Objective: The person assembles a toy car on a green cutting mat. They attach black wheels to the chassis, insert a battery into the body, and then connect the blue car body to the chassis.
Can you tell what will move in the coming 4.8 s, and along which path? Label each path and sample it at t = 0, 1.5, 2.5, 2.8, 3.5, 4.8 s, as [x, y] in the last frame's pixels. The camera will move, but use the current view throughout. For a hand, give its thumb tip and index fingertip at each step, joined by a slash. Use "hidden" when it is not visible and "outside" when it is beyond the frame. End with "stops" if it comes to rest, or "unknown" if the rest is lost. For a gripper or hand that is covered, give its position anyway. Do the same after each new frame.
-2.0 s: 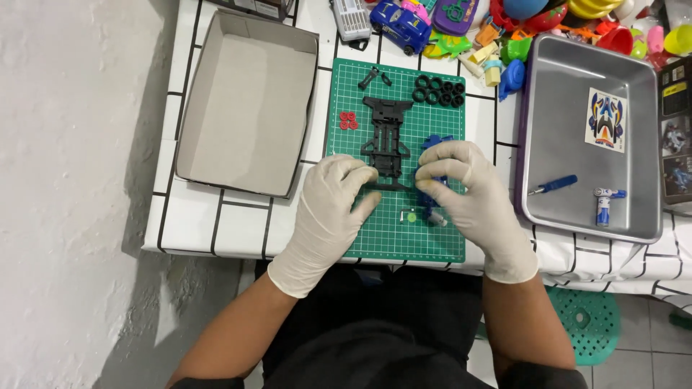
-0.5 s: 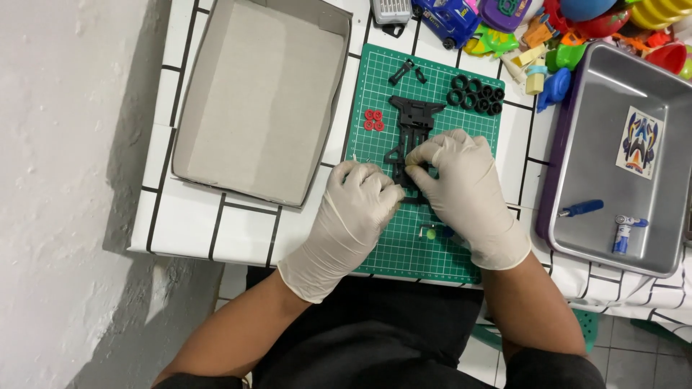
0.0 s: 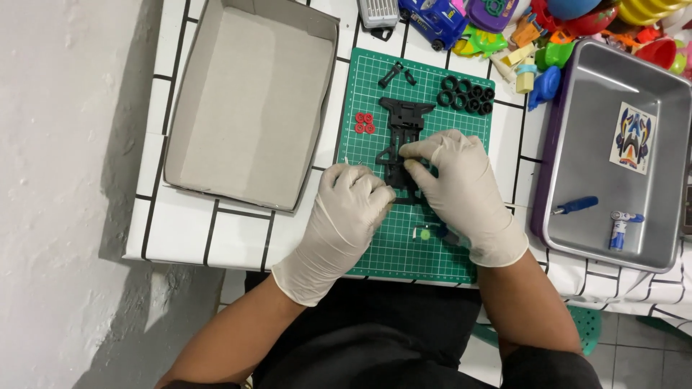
left hand: [381, 191]/[383, 175] [398, 199]/[392, 187] [412, 236]/[419, 212] [406, 222]/[415, 214] [409, 233]/[408, 227] [389, 204]/[393, 179]
right hand: [407, 161]/[402, 157] [441, 228]/[439, 218] [406, 228]/[407, 227] [416, 228]/[409, 224] [406, 234]/[411, 232] [414, 169]/[419, 174]

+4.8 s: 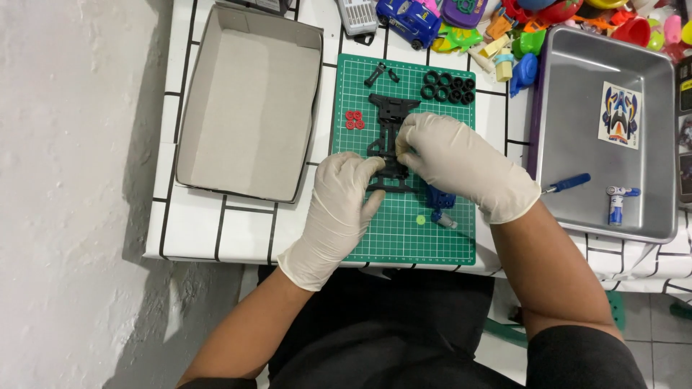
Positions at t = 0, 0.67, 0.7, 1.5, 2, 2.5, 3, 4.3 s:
small silver and blue motor: [443, 219] [443, 219] [443, 219] [443, 219] [443, 219] [443, 219] [443, 219] [444, 205]
left hand: [383, 190]/[382, 164] [384, 188]/[381, 177] [384, 188]/[381, 177] [387, 191]/[383, 174] [392, 188]/[368, 136] [399, 256]/[369, 164] [406, 209]/[395, 154] [398, 190]/[390, 152]
right hand: [403, 155]/[408, 160] [402, 156]/[411, 161] [402, 157]/[411, 161] [414, 155]/[404, 152] [449, 123]/[455, 93] [487, 106]/[560, 62] [493, 105]/[545, 67] [449, 212]/[440, 193]

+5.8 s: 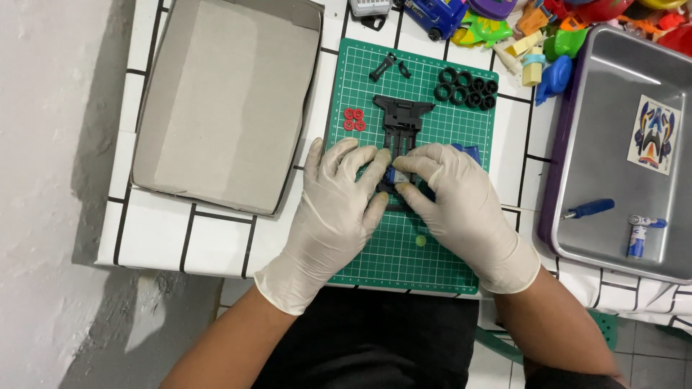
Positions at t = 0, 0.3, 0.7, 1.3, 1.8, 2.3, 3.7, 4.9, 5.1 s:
left hand: [388, 187]/[388, 152] [383, 183]/[387, 153] [381, 177]/[384, 146] [377, 172]/[379, 140] [385, 180]/[386, 147] [383, 178]/[385, 147] [382, 188]/[390, 154] [357, 234]/[338, 194] [358, 235]/[340, 193]
right hand: [402, 183]/[397, 166] [403, 184]/[398, 169] [403, 185]/[397, 172] [404, 184]/[396, 167] [403, 184]/[397, 167] [404, 183]/[399, 170] [437, 239]/[436, 229] [426, 256]/[429, 259] [423, 252]/[424, 248]

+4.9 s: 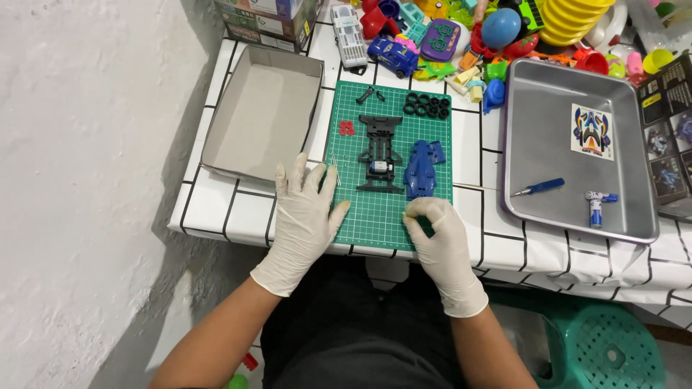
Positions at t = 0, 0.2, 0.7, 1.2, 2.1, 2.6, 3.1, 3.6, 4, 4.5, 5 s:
blue and white AA battery: [596, 213] [596, 213] [596, 213] [596, 213] [596, 213] [596, 213] [609, 202] [624, 190] [425, 152] [375, 144] [375, 142]
left hand: [349, 200]/[334, 169] [350, 200]/[335, 170] [349, 201]/[335, 171] [349, 199]/[335, 171] [351, 201]/[344, 173] [352, 202]/[346, 174] [379, 195]/[365, 161] [385, 189]/[363, 144] stops
right hand: [404, 217]/[405, 216] [403, 217]/[402, 211] [403, 215]/[400, 211] [402, 214]/[400, 209] [405, 211]/[412, 211] [467, 212]/[464, 219] [587, 212]/[603, 213] [624, 200]/[625, 180] [418, 160]/[421, 140] [378, 158]/[374, 146] [380, 157]/[374, 149]

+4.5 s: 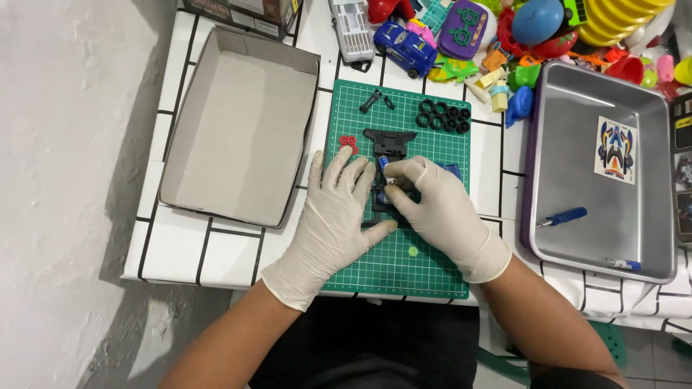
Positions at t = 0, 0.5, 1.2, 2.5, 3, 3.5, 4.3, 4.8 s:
black toy car chassis: [386, 176] [385, 175] [403, 175] [415, 157] [416, 158] [416, 155] [405, 148] [409, 154]
small silver and blue motor: [383, 198] [383, 198] hidden [407, 189] [411, 188] [411, 184] [403, 177] [403, 183]
blue and white AA battery: [386, 170] [386, 166] [399, 175] [413, 155] [414, 154] [413, 150] [403, 143] [410, 149]
left hand: [396, 225]/[372, 168] [395, 227]/[372, 169] [407, 232]/[389, 166] [418, 158]/[410, 164] [421, 157]/[417, 164] [418, 153]/[416, 156] [408, 150]/[406, 152] [409, 158]/[407, 162]
right hand: [390, 189]/[385, 173] [392, 187]/[385, 176] [386, 198]/[421, 112] [407, 181]/[451, 110] [410, 177]/[454, 103] [407, 172]/[446, 110] [550, 196]/[547, 211] [616, 256]/[631, 243]

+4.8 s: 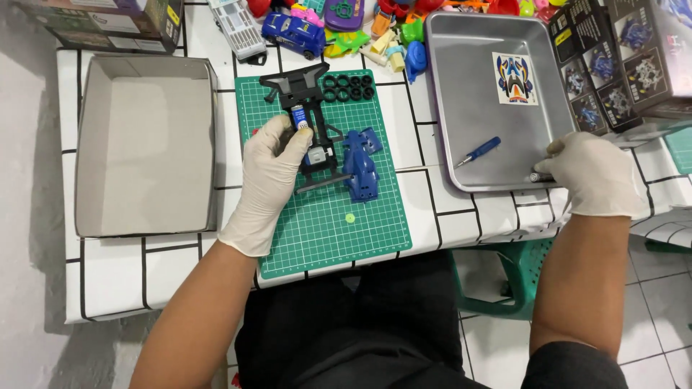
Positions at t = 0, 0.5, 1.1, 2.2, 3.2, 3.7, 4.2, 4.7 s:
black toy car chassis: [309, 126] [313, 130] [318, 135] [317, 129] [326, 141] stops
small silver and blue motor: [316, 156] [319, 157] [322, 162] [322, 156] [328, 171] stops
blue and white AA battery: [301, 120] [304, 123] [311, 127] [311, 127] [320, 141] stops
blue and white AA battery: [543, 177] [533, 146] [524, 124] [317, 122] [328, 137] stops
left hand: [308, 130]/[309, 134] [313, 132]/[311, 140] [319, 137]/[324, 136] [325, 136]/[321, 134] [334, 150]/[331, 145] stops
right hand: [536, 172]/[547, 157] [545, 161]/[538, 142] [528, 133]/[527, 124] [327, 122]/[323, 105] [326, 125]/[334, 107] [321, 127]/[333, 104] [323, 122]/[330, 102] [323, 125]/[321, 115]

